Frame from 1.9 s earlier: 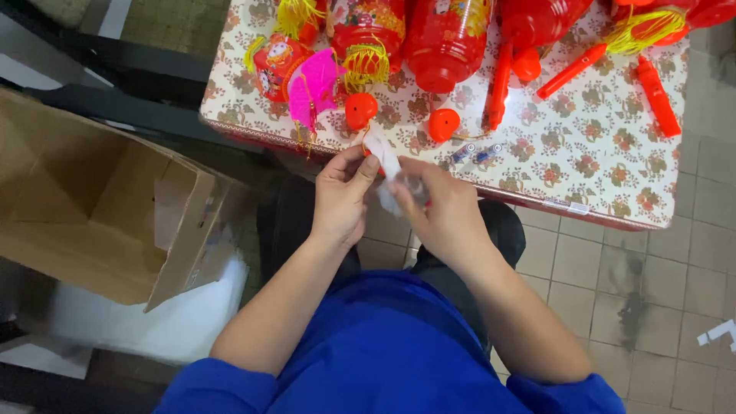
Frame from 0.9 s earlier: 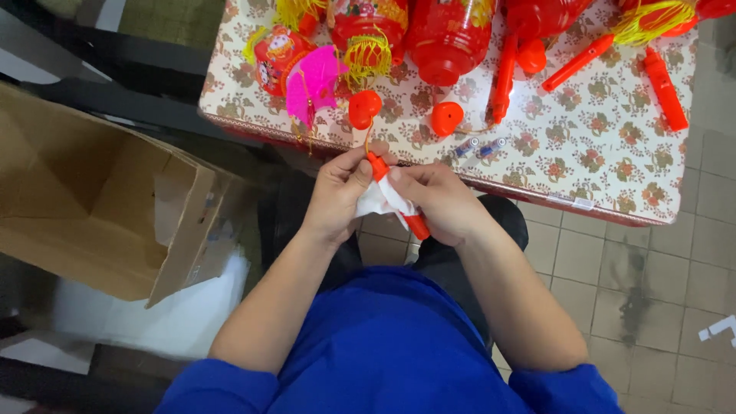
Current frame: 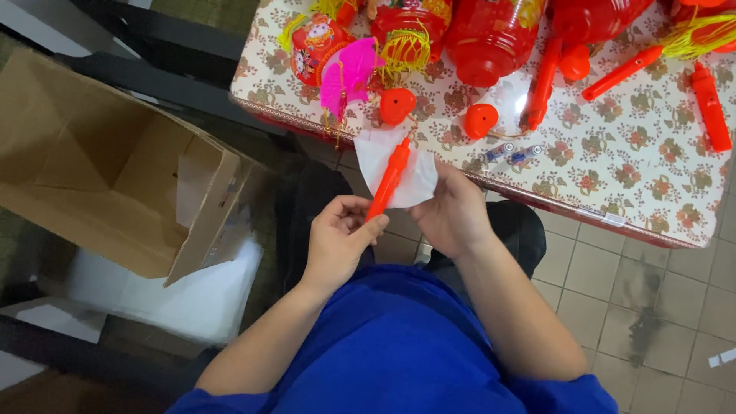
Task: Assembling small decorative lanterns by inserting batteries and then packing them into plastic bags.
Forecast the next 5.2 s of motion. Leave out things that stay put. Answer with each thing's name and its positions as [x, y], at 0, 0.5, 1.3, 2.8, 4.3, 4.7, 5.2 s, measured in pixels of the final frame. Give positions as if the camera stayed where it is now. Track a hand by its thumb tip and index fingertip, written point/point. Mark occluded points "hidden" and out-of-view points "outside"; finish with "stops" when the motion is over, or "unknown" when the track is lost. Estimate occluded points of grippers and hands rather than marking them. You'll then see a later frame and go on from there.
white tissue: [397, 170] [396, 156] [417, 168] [403, 97] [396, 185] [400, 206] [416, 200]
red lantern handle stick: [389, 181] [375, 196] [389, 185] [386, 219] [416, 190] [417, 199] [409, 171]
left hand: [387, 221]/[373, 207] [377, 217]/[364, 213] [370, 208]/[375, 222] [380, 257]/[371, 239] [406, 221]/[403, 225] [415, 170]/[411, 156] [412, 168]/[414, 156]
right hand: [433, 168]/[413, 163] [406, 178]/[392, 162] [410, 162]/[396, 158] [388, 127]/[403, 97] [425, 176]/[403, 186] [436, 175]/[401, 201] [414, 201]/[416, 170]

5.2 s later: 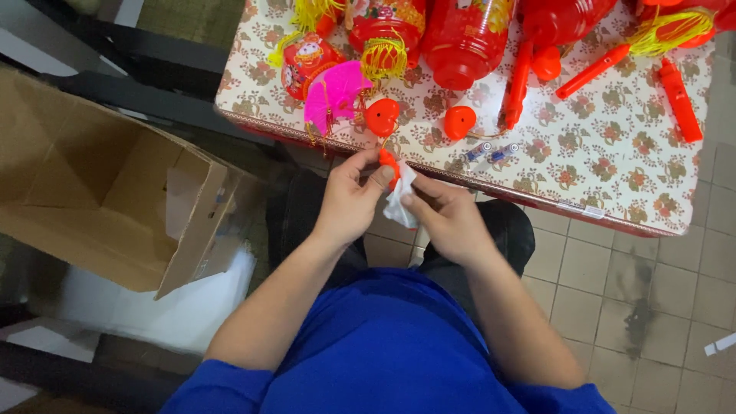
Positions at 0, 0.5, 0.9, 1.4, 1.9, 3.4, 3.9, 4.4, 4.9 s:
white tissue: [400, 198] [407, 222] [423, 214] [411, 216] [403, 217] [401, 154] [394, 172] [387, 172] [374, 138]
red lantern handle stick: [391, 170] [394, 188] [389, 196] [373, 204] [369, 206] [379, 191] [354, 214] hidden hidden
small red lantern with pink roof and yellow tassel: [313, 68] [313, 68] [313, 68] [313, 68] [313, 68] [313, 107] [312, 114] [304, 104] [346, 146]
left hand: [393, 167]/[395, 155] [379, 156]/[380, 135] [347, 109]/[376, 114] [331, 118]/[360, 117] [337, 125]/[368, 114] [267, 171]/[291, 193] [307, 139]/[309, 117] [322, 137]/[288, 96] [377, 197]/[318, 122]
right hand: [398, 199]/[398, 169] [417, 210]/[404, 208] [433, 201]/[426, 201] [412, 266]/[417, 262] [415, 218]/[409, 209] [398, 168]/[397, 164] [395, 193]/[387, 178] [380, 170]/[369, 182] [361, 205]/[393, 111]

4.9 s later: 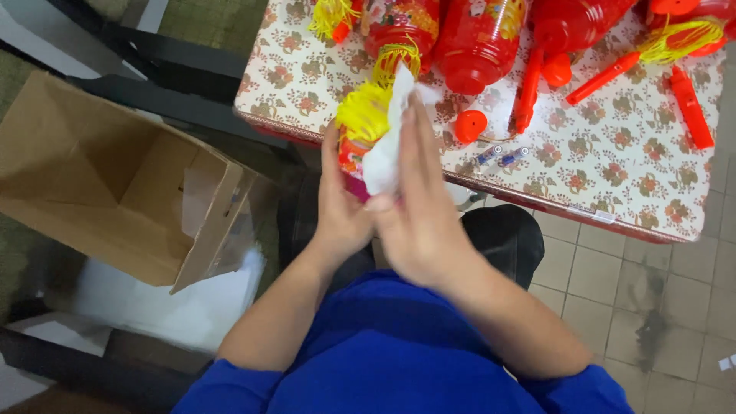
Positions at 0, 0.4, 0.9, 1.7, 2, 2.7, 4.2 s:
white tissue: [391, 138] [419, 155] [423, 150] [422, 149] [407, 152] [402, 177] [394, 146]
small red lantern with pink roof and yellow tassel: [362, 147] [381, 181] [386, 176] [390, 178] [379, 192] [361, 173] [367, 191]
left hand: [391, 197]/[335, 125] [398, 219]/[363, 139] [372, 206]/[361, 135] [363, 180]/[377, 135] [378, 217]/[364, 142] [363, 191]/[339, 132] [384, 228]/[360, 137]
right hand: [377, 202]/[409, 113] [429, 164]/[408, 115] [427, 166]/[408, 126] [414, 153]/[402, 135] [406, 140]/[401, 146] [406, 183]/[396, 197] [381, 190]/[381, 138]

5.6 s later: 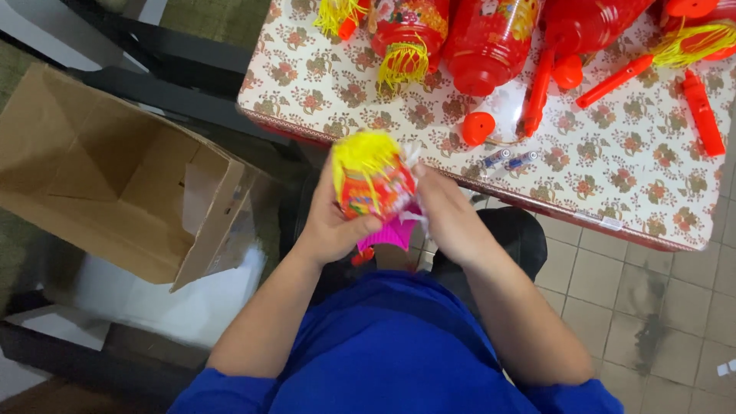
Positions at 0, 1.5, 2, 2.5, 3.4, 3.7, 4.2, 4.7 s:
white tissue: [412, 167] [410, 134] [410, 127] [410, 171] [415, 137] [406, 125] [420, 146] [417, 205]
small red lantern with pink roof and yellow tassel: [375, 187] [363, 177] [377, 186] [375, 185] [378, 192] [391, 189] [393, 199] [378, 176]
left hand: [387, 225]/[361, 139] [375, 217]/[356, 141] [374, 210]/[353, 130] [362, 206]/[349, 139] [366, 232]/[361, 134] [367, 202]/[379, 145] [392, 240]/[374, 143] [345, 188]/[355, 143]
right hand: [404, 174]/[381, 178] [419, 196]/[400, 157] [421, 187]/[402, 155] [415, 183]/[390, 193] [429, 190]/[399, 158] [416, 172]/[402, 143] [417, 170]/[409, 145] [405, 168]/[379, 192]

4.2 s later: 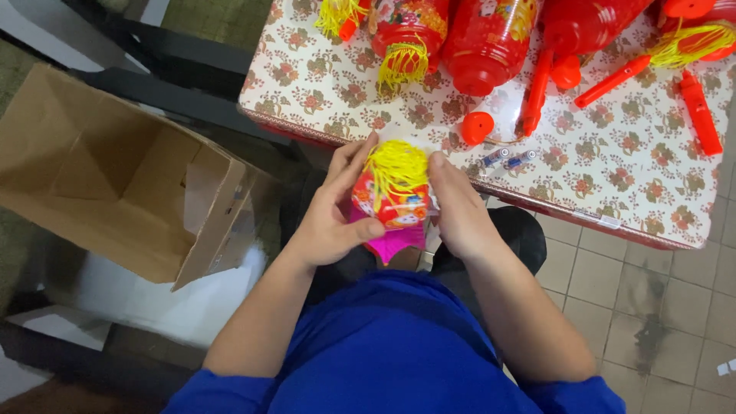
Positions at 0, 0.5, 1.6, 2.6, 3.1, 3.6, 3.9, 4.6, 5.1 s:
white tissue: [420, 144] [417, 203] [639, 112] [608, 153] stops
red lantern handle stick: [364, 246] [365, 253] hidden [423, 186] [407, 133] [408, 125] stops
small red lantern with pink roof and yellow tassel: [393, 195] [377, 173] [341, 137] [299, 73] [341, 86] [333, 89] [349, 81] stops
left hand: [392, 236]/[374, 140] [345, 185]/[356, 141] [327, 151]/[319, 108] [274, 66]/[300, 51] [352, 120]/[306, 78] [338, 124]/[299, 62] [326, 150]/[271, 88] [226, 316]/[214, 307] [225, 320]/[223, 305]
right hand: [417, 167]/[409, 143] [405, 165]/[379, 189] [674, 126]/[657, 165] [417, 184]/[397, 192] [398, 134]/[390, 141] [407, 148]/[397, 144] [406, 151]/[402, 143] [240, 276]/[231, 277] [209, 305]/[183, 282]

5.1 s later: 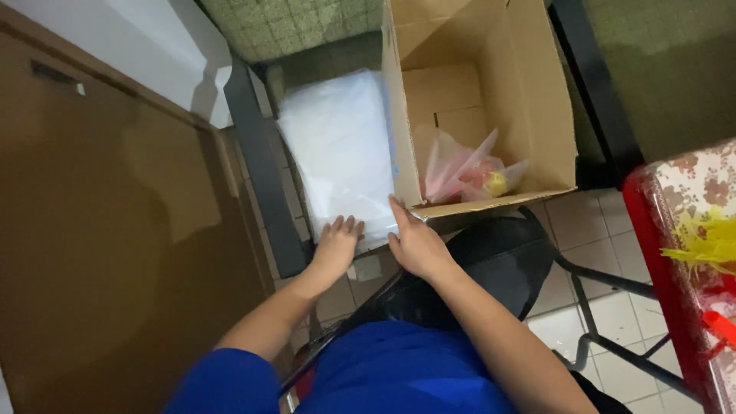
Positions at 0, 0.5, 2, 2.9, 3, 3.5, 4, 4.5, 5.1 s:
clear plastic bag: [342, 159] [346, 166] [369, 219] outside outside outside outside outside [621, 387]
left hand: [352, 236]/[361, 223] [341, 214]/[346, 213] [311, 155]/[308, 153] outside outside outside outside [658, 389]/[629, 400] outside
right hand: [392, 237]/[391, 198] [402, 247]/[390, 202] [428, 287]/[430, 295] outside outside outside outside outside [560, 352]/[546, 326]

